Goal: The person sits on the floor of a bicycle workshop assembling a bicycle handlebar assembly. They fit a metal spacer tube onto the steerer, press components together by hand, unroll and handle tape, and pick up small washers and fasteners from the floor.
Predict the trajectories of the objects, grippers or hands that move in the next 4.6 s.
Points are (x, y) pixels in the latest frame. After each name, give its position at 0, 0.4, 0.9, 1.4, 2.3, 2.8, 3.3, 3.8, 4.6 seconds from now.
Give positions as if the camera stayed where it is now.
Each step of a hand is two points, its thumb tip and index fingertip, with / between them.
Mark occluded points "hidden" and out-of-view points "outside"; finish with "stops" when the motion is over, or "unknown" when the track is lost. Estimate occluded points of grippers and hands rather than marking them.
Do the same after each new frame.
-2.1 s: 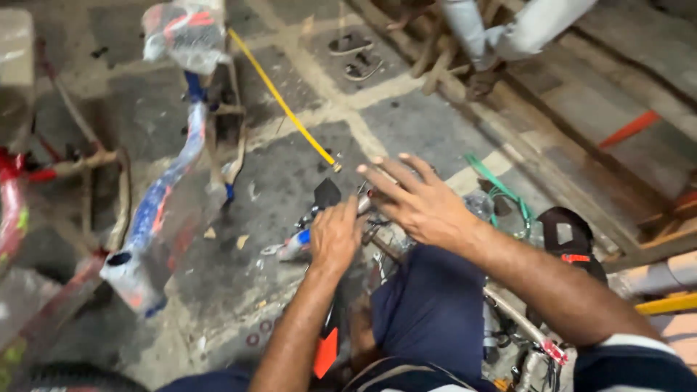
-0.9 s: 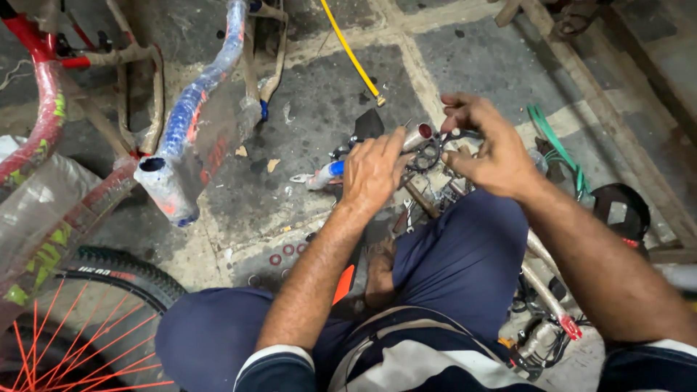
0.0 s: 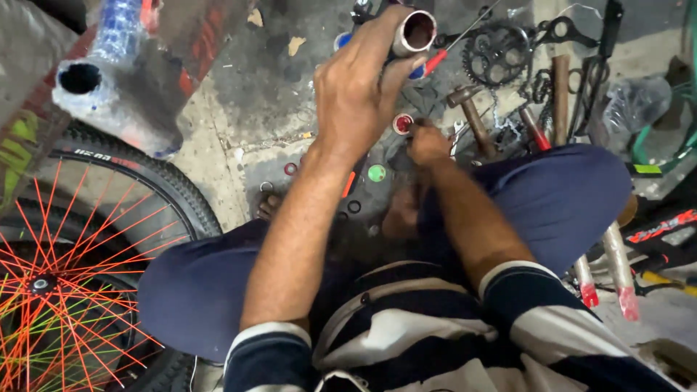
blue bicycle fork with black and orange mudguard: (394, 60) (383, 54) (404, 80) (410, 110) (420, 124) (424, 132) (426, 142) (429, 134) (412, 114)
left hand: (418, 56)/(402, 10) (407, 54)/(388, 9) (464, 102)/(466, 60) (486, 141)/(499, 107) (490, 161)/(508, 139) (496, 173)/(523, 144) (499, 185)/(521, 162) (493, 176)/(522, 155) (487, 146)/(503, 116)
right hand: (405, 144)/(404, 124) (400, 132)/(398, 112) (523, 108)/(548, 80) (542, 182)/(530, 153) (520, 230)/(527, 112) (626, 258)/(671, 152) (554, 166)/(579, 122) (532, 281)/(485, 213) (522, 222)/(638, 136)

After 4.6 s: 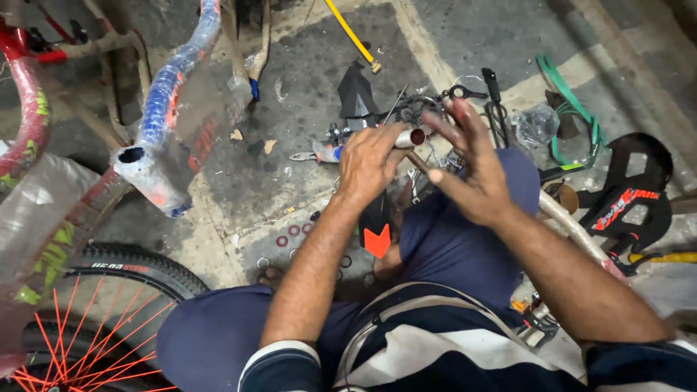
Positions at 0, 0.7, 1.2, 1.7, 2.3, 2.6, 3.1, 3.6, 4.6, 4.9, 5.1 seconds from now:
blue bicycle fork with black and orange mudguard: (354, 150) (338, 127) (396, 75) (573, 118) (541, 126) (509, 125) stops
small cream jar of red grease: (367, 182) (367, 182) (367, 182) (367, 182) (367, 182) (367, 182) (367, 182) (367, 182) (320, 148) (330, 152) (338, 145)
left hand: (405, 150)/(404, 126) (333, 111)/(312, 81) (246, 98)/(210, 56) (199, 114)/(268, 59) (376, 180)/(353, 131) (284, 189)/(257, 89) (141, 263)/(192, 149) (328, 184)/(319, 183) (284, 148)/(298, 134) (294, 149)/(302, 130) (291, 149)/(312, 128)
right hand: (430, 173)/(462, 99) (413, 167)/(457, 114) (518, 79)/(571, 26) (646, 128)/(680, 114) (583, 144)/(606, 105) (551, 149)/(595, 105) unknown

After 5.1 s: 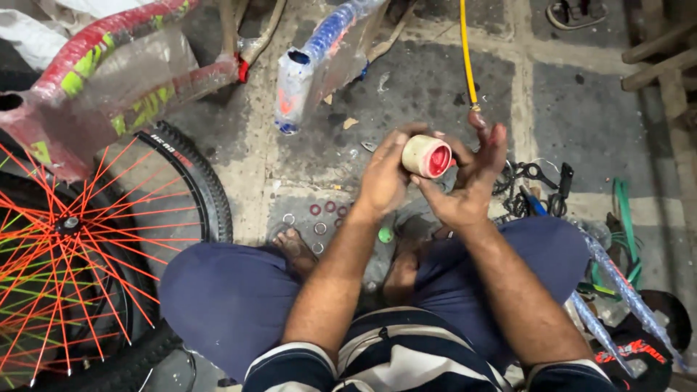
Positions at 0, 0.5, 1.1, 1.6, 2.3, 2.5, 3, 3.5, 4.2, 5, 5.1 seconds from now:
small cream jar of red grease: (426, 157) (425, 148) (426, 145) (444, 157) (446, 158) (446, 160) (427, 148) (443, 160) (447, 165) (451, 192) (439, 185)
left hand: (400, 137)/(425, 130) (404, 139)/(423, 127) (434, 154)/(426, 125) (455, 161)/(442, 136) (452, 176)/(443, 145) (451, 180)/(445, 141) (437, 174)/(427, 136) (441, 180)/(434, 139) (445, 186)/(455, 153) (441, 209)/(467, 182) (437, 205)/(461, 176)
right hand: (412, 182)/(495, 128) (423, 208)/(474, 155) (453, 197)/(508, 145) (474, 215)/(505, 149) (512, 193)/(468, 160) (520, 191)/(464, 170) (544, 190)/(463, 174) (492, 206)/(465, 166) (475, 212)/(471, 173) (513, 220)/(469, 193) (516, 219)/(470, 194)

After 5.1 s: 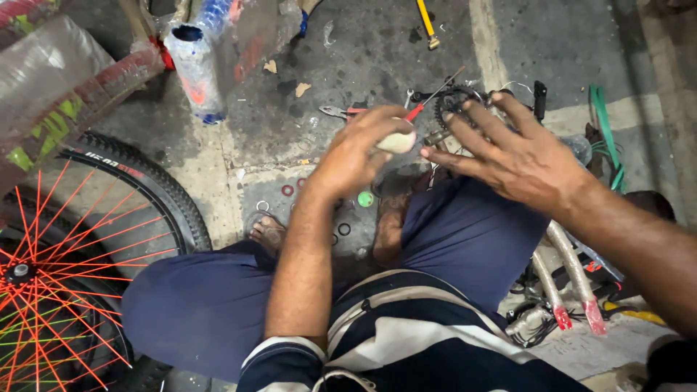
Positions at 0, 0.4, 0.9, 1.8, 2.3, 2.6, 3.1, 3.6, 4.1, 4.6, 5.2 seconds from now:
small cream jar of red grease: (396, 139) (413, 125) (404, 117) (405, 115) (382, 108) (394, 118) (427, 131) (431, 136) (414, 133) (409, 146) (443, 136)
left hand: (394, 164)/(411, 127) (417, 152)/(405, 103) (412, 140)/(389, 98) (418, 145)/(393, 97) (394, 137)/(368, 88) (397, 146)/(392, 98) (412, 144)/(437, 122) (411, 149)/(442, 129) (396, 147)/(432, 123) (390, 152)/(417, 126) (448, 160)/(428, 115)
right hand: (477, 161)/(424, 145) (460, 174)/(446, 121) (486, 158)/(439, 125) (553, 166)/(472, 111) (450, 203)/(453, 123) (438, 175)/(431, 139) (439, 212)/(439, 183) (449, 211)/(447, 184) (475, 195)/(463, 174) (488, 196)/(467, 173) (610, 151)/(506, 95)

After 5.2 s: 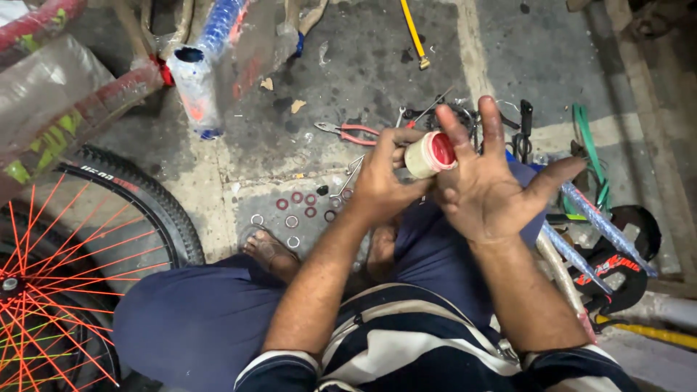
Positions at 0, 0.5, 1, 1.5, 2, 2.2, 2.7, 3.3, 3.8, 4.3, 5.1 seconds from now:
small cream jar of red grease: (430, 155) (407, 140) (416, 140) (391, 132) (399, 139) (383, 130) (355, 128) (337, 121) (340, 130) (338, 139) (98, 292)
green jar lid: (359, 214) (359, 214) (359, 214) (359, 214) (359, 214) (359, 214) (359, 214) (358, 168) (357, 117) (340, 129) (92, 329)
left hand: (435, 177)/(415, 134) (423, 160)/(398, 127) (411, 161)/(416, 126) (393, 153)/(395, 122) (396, 157)/(391, 129) (393, 149)/(378, 117) (369, 136)/(343, 111) (331, 127)/(329, 111) (313, 121)/(338, 117) (345, 131)/(339, 122) (124, 325)/(68, 258)
right hand: (584, 170)/(487, 117) (571, 198)/(480, 131) (460, 213)/(482, 130) (498, 207)/(458, 137) (510, 181)/(429, 155) (472, 181)/(417, 154) (372, 181)/(376, 146) (337, 204)/(330, 181) (358, 140)/(381, 109) (350, 150)/(375, 109) (371, 156)/(376, 146)

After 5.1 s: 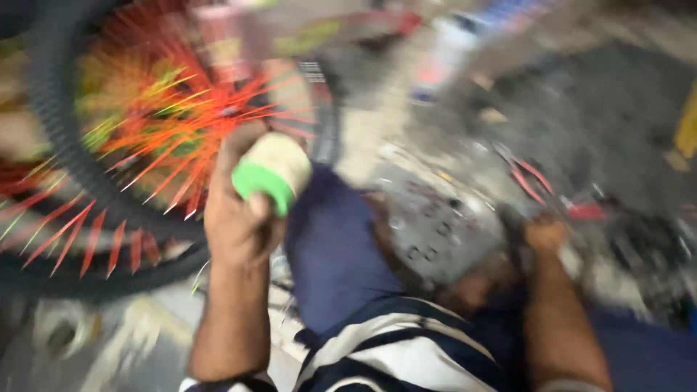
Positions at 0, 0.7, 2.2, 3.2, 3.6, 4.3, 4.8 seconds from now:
small cream jar of red grease: (277, 166) (267, 288) hidden hidden hidden hidden hidden
green jar lid: (261, 187) (263, 284) hidden hidden hidden hidden hidden
grey cloth rag: (514, 226) (530, 210) (507, 149) (565, 213) (488, 245) (543, 115) (596, 220)
left hand: (278, 201)/(276, 129) (277, 276)/(262, 270) (512, 136)/(532, 144) (571, 206)/(581, 182) (530, 231)/(528, 229) (568, 84)/(583, 93) (560, 246)/(568, 236)
right hand: (524, 210)/(537, 206) (559, 206)/(562, 187) (490, 201)/(533, 152) (556, 281)/(548, 261) (568, 289)/(561, 262) (681, 330)/(607, 202) outside/(652, 150)

